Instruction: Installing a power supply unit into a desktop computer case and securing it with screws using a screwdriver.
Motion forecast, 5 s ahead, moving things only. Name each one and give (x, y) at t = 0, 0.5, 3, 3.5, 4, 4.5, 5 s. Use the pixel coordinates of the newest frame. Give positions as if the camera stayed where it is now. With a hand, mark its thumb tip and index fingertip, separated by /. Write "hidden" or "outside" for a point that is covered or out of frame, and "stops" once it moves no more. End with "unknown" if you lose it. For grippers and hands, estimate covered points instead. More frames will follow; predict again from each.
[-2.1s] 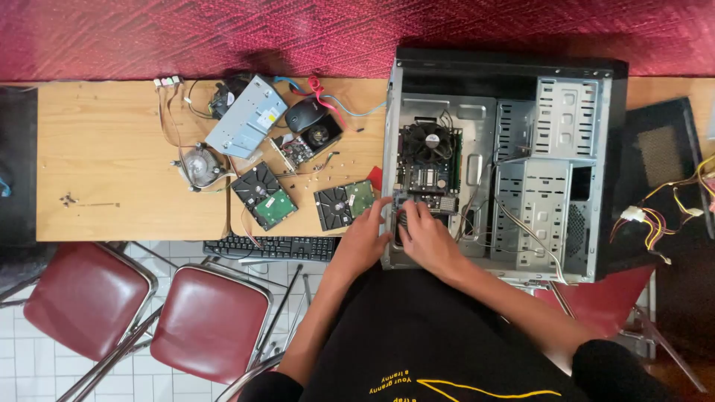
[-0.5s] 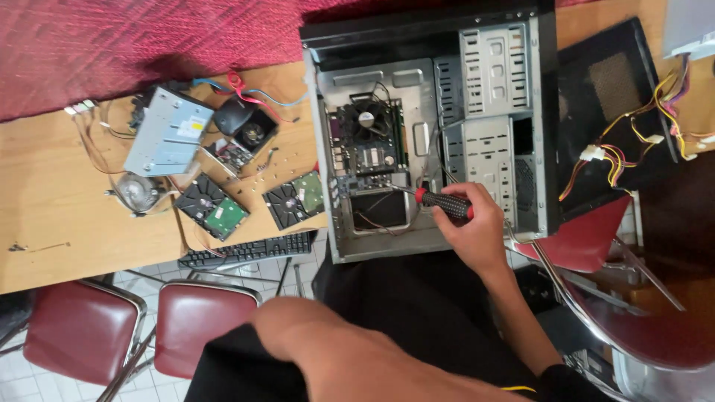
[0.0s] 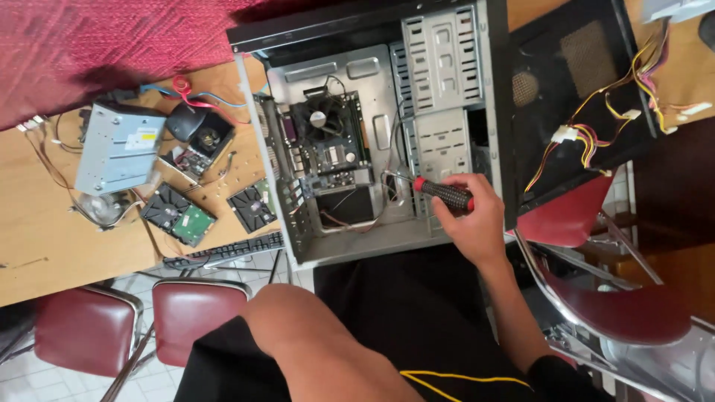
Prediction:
red and black screwdriver: (437, 191) (468, 165) (515, 103) stops
grey power supply unit with red label: (677, 9) (677, 9) outside outside outside (234, 319) (233, 135)
right hand: (437, 198)/(446, 182) (468, 174)/(477, 156) outside outside outside (438, 278)/(468, 170) (334, 147)/(317, 70)

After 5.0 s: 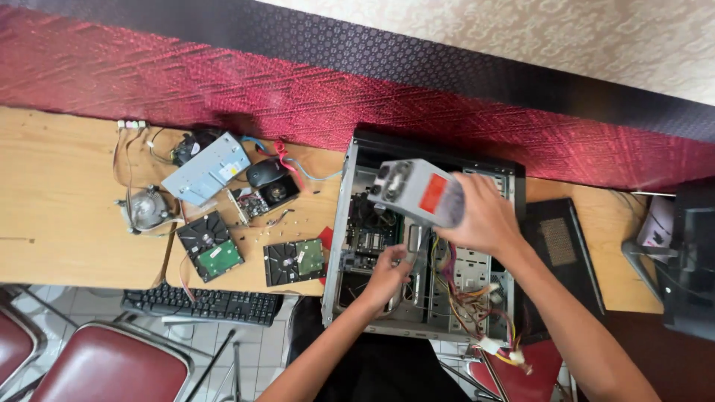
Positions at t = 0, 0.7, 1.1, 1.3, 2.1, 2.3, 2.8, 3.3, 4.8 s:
grey power supply unit with red label: (418, 191) (417, 181) (435, 193) (441, 190) (409, 181) (405, 177) (399, 176) (410, 176) (413, 175)
left hand: (410, 261)/(405, 247) (425, 245)/(414, 227) (412, 224)/(408, 215) (407, 199)/(395, 184) (417, 244)/(413, 226) (417, 244)/(413, 226) (416, 242)/(414, 227) (417, 245)/(414, 229) (393, 220)/(399, 215)
right hand: (436, 230)/(452, 178) (428, 212)/(443, 169) (443, 228)/(472, 185) (447, 229)/(479, 186) (424, 211)/(430, 162) (421, 204)/(424, 157) (414, 201)/(419, 159) (409, 200)/(446, 168) (411, 183)/(441, 178)

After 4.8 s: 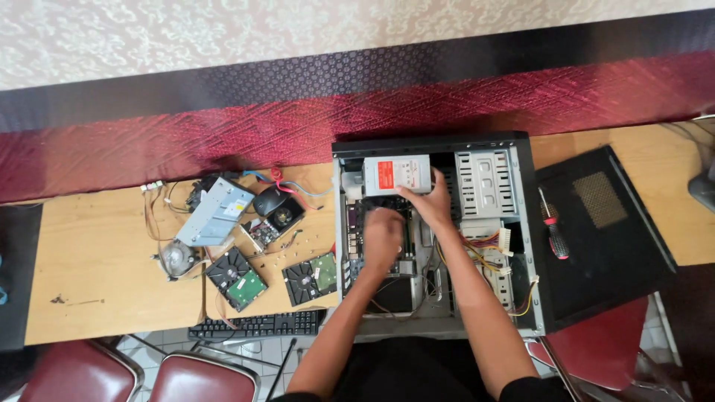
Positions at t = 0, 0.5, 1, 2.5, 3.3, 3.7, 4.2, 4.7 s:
grey power supply unit with red label: (397, 175) (405, 174) (415, 173) (413, 172) (398, 172) (383, 173) (372, 171) (370, 173)
left hand: (392, 222)/(397, 216) (386, 178)/(374, 168) (395, 176)/(384, 168) (401, 171)/(384, 162) (377, 191)/(364, 167) (335, 193)/(340, 178) (351, 228)/(334, 207) (352, 229)/(335, 208)
right hand: (393, 186)/(430, 170) (408, 184)/(436, 165) (418, 184)/(447, 169) (414, 177)/(441, 183) (419, 167)/(428, 165) (406, 171)/(413, 167) (389, 167)/(400, 162) (386, 171)/(395, 163)

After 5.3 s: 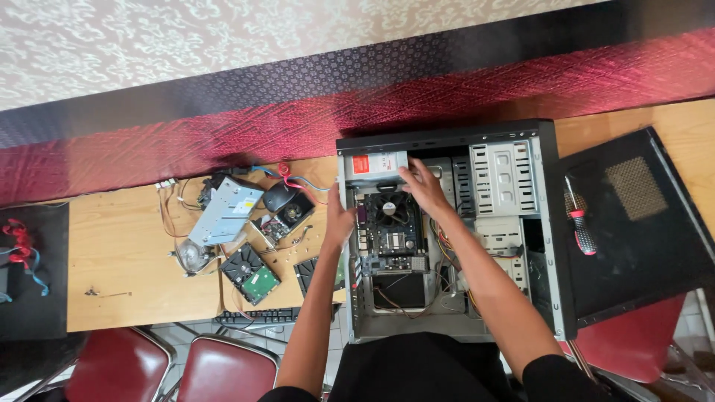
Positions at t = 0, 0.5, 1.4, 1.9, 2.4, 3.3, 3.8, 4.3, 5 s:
grey power supply unit with red label: (375, 166) (375, 168) (375, 166) (375, 170) (365, 180) stops
hard drive with green circuit board: (309, 276) (309, 276) (309, 276) (309, 276) (309, 276) (319, 277) (251, 282) (235, 276) (247, 278)
left hand: (353, 214)/(341, 181) (352, 204)/(339, 180) (351, 205)/(336, 178) (353, 206)/(337, 174) (350, 205)/(337, 180) (338, 293)/(345, 249) (282, 272)/(237, 258) (254, 261)/(212, 263) (349, 182)/(343, 158)
right hand: (395, 167)/(403, 159) (395, 168)/(405, 156) (389, 168)/(398, 161) (391, 173)/(404, 163) (539, 291)/(559, 278) (485, 325)/(490, 317) (476, 318)/(486, 313) (468, 317)/(479, 312) (469, 325)/(470, 325)

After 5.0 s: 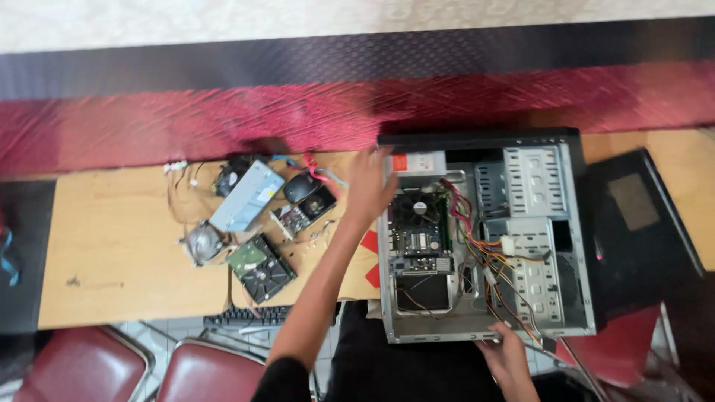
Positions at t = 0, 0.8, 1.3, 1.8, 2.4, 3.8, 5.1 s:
red and black screwdriver: (599, 251) (599, 251) (599, 251) (599, 251) (599, 251) (602, 227) (632, 338)
open desktop computer case: (484, 237) (491, 250) (503, 278) (473, 273) (450, 253) (472, 227) (472, 227)
left hand: (394, 173)/(390, 149) (415, 169)/(421, 156) (404, 216)/(403, 197) (381, 284)/(360, 267) (379, 296)/(352, 286) (431, 282)/(418, 240) (431, 312)/(445, 282)
right hand: (490, 325)/(491, 325) (507, 339)/(513, 344) (565, 349)/(597, 367) (569, 296)/(563, 284) (542, 245)/(524, 220) (594, 242)/(616, 234) (617, 349)/(611, 344)

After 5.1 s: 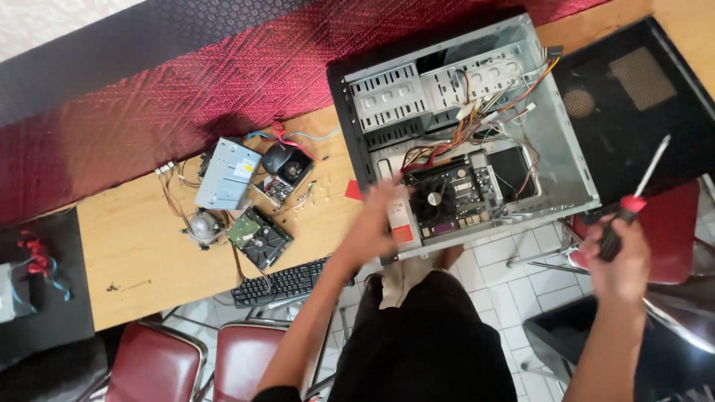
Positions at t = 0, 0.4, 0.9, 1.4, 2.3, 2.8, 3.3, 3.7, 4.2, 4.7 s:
red and black screwdriver: (629, 209) (531, 292) (513, 328) (525, 331) (484, 352) (468, 350) (475, 353) (470, 353) (465, 350) (462, 346)
grey power supply unit with red label: (399, 216) (399, 216) (399, 216) (399, 216) (399, 216) (400, 232) (398, 228) stops
small metal screw: hidden (317, 189) (337, 208) (450, 256) (434, 293) (433, 280) (437, 277) (434, 278) stops
left hand: (406, 231)/(411, 197) (327, 201)/(332, 197) (340, 213)/(338, 209) (443, 257)/(438, 241) (433, 293)/(429, 277) (423, 275)/(426, 200) (413, 274)/(417, 216) (414, 273)/(412, 217) (410, 266)/(410, 212) (409, 265)/(411, 212)
right hand: (616, 225)/(609, 222) (524, 298)/(517, 292) (502, 336)/(495, 335) (507, 338)/(510, 327) (472, 364)/(474, 349) (449, 352)/(452, 345) (443, 344)/(448, 330) (441, 337)/(447, 324) stops

